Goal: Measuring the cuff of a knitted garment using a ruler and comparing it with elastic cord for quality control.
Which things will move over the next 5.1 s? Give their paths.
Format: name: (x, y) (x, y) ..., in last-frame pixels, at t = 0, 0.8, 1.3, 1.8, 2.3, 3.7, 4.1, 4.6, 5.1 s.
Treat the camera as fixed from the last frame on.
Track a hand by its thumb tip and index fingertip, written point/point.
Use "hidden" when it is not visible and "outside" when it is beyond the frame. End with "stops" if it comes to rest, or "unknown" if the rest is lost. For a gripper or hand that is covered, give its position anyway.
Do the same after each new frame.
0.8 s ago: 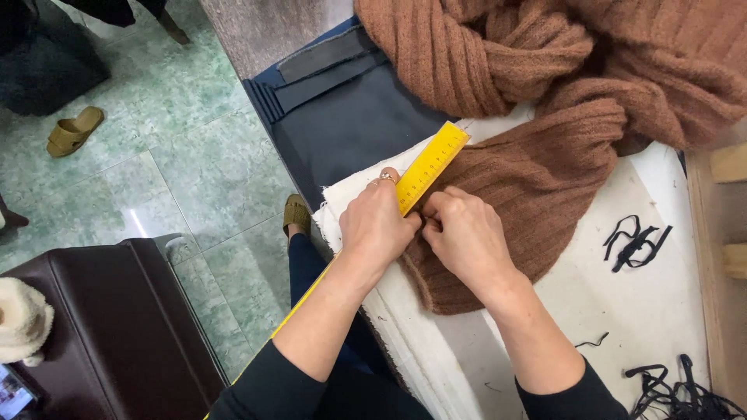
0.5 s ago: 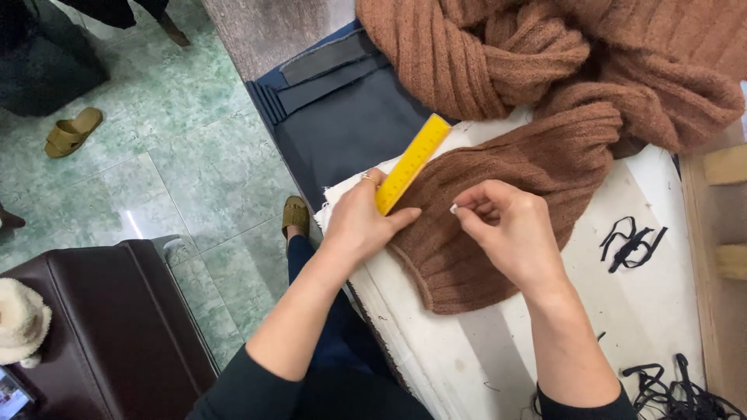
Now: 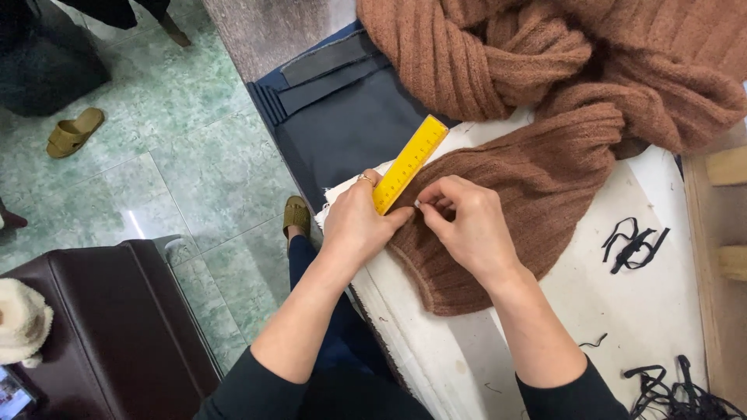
long yellow ruler: (397, 181) (395, 180) (386, 269) (387, 272) (388, 271) (397, 264) (382, 256) (386, 251) (429, 207)
small white chalk piece: (417, 204) (442, 204) (468, 227) (462, 235) (459, 236) hidden (487, 236) (482, 241) (448, 233)
left hand: (406, 215)/(384, 189) (411, 207)/(375, 182) (392, 276)/(376, 271) (389, 280)/(380, 272) (392, 277)/(381, 272) (395, 275)/(375, 271) (383, 269)/(365, 260) (390, 260)/(376, 243) (433, 237)/(431, 187)
right hand: (424, 206)/(420, 201) (448, 211)/(445, 203) (474, 230)/(476, 221) (463, 241)/(467, 231) (462, 241)/(464, 233) (448, 238)/(447, 238) (493, 242)/(489, 232) (484, 248)/(489, 238) (455, 238)/(451, 231)

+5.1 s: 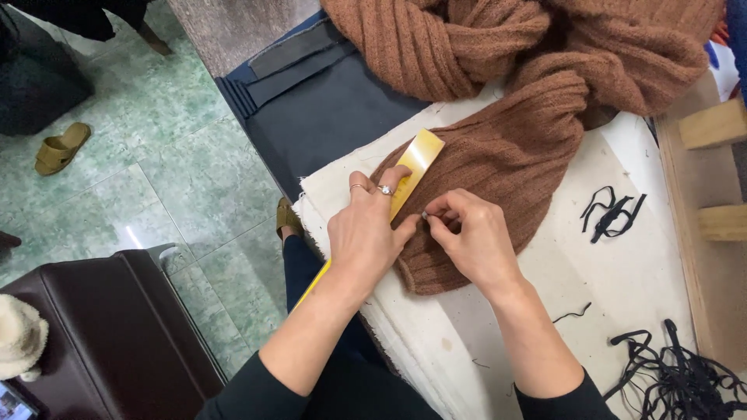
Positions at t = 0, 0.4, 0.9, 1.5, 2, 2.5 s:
long yellow ruler: (403, 189) (406, 190) (382, 194) (375, 255) (374, 261) (375, 262)
small white chalk piece: (425, 215) (442, 216) (464, 217) (461, 227) (453, 229) (451, 231)
left hand: (409, 219)/(403, 169) (408, 223)/(406, 170) (383, 204)/(386, 178) (379, 266)/(386, 237) stops
right hand: (432, 219)/(428, 212) (428, 222)/(424, 218) (474, 223)/(469, 213) (466, 233)/(465, 223) (459, 237)/(457, 227) (454, 238)/(455, 229)

